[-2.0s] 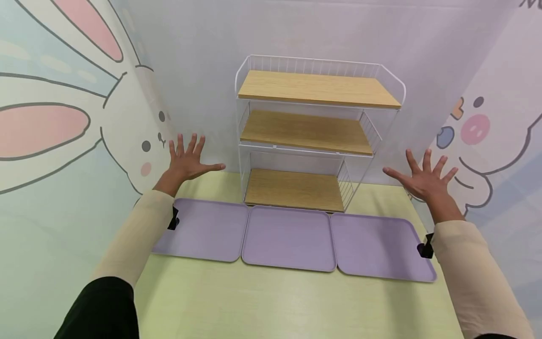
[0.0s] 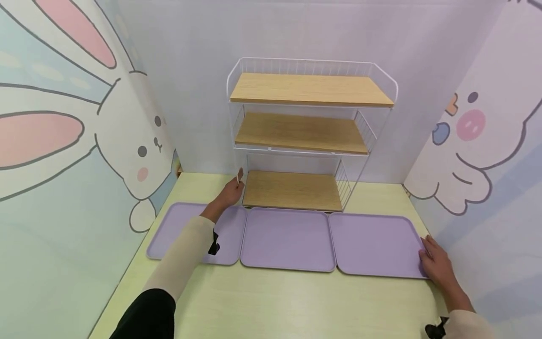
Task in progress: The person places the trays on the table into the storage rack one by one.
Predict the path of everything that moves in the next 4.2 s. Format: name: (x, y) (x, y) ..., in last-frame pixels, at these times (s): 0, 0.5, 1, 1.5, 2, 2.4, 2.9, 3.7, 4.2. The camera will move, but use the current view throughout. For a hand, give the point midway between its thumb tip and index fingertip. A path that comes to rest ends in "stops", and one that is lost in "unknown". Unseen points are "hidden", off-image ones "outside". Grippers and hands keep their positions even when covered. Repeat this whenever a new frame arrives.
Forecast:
purple tray: (379, 245) (385, 244) (388, 245) (379, 243) (351, 240) (328, 232) (302, 226) (293, 195) (293, 190)
right hand: (428, 246) (438, 240) (440, 245) (429, 243) (402, 239) (380, 231) (352, 225) (336, 195) (334, 190)

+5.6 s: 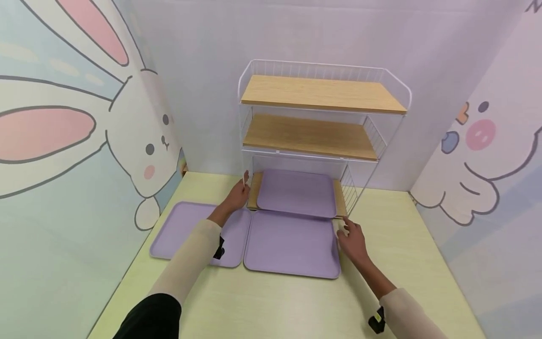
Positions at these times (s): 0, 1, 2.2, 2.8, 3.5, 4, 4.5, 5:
purple tray: (292, 244) (294, 246) (305, 245) (322, 217) (331, 199) (335, 178) (325, 156) (323, 150)
right hand: (344, 226) (344, 247) (350, 243) (372, 219) (386, 196) (390, 177) (382, 163) (363, 169)

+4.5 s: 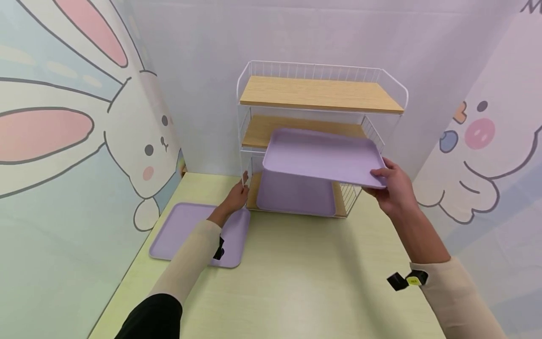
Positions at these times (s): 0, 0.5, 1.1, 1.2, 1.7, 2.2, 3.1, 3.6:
purple tray: (324, 156) (322, 150) (320, 136) stops
left hand: (245, 179) (245, 178) (245, 178) (245, 179) (245, 179) (244, 179) (165, 229) (147, 246)
right hand: (380, 162) (360, 168) (354, 154) (354, 153) (354, 153) (370, 153) (362, 201) (350, 203)

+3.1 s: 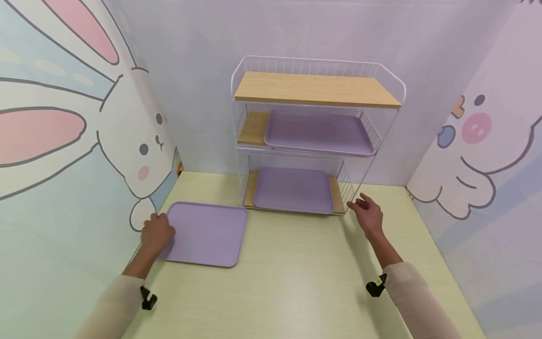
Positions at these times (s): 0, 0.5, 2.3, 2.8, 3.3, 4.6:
purple tray: (202, 234) (201, 234) hidden (174, 155) (174, 117) (210, 45)
left hand: (162, 228) (143, 246) unknown
right hand: (359, 198) (347, 200) stops

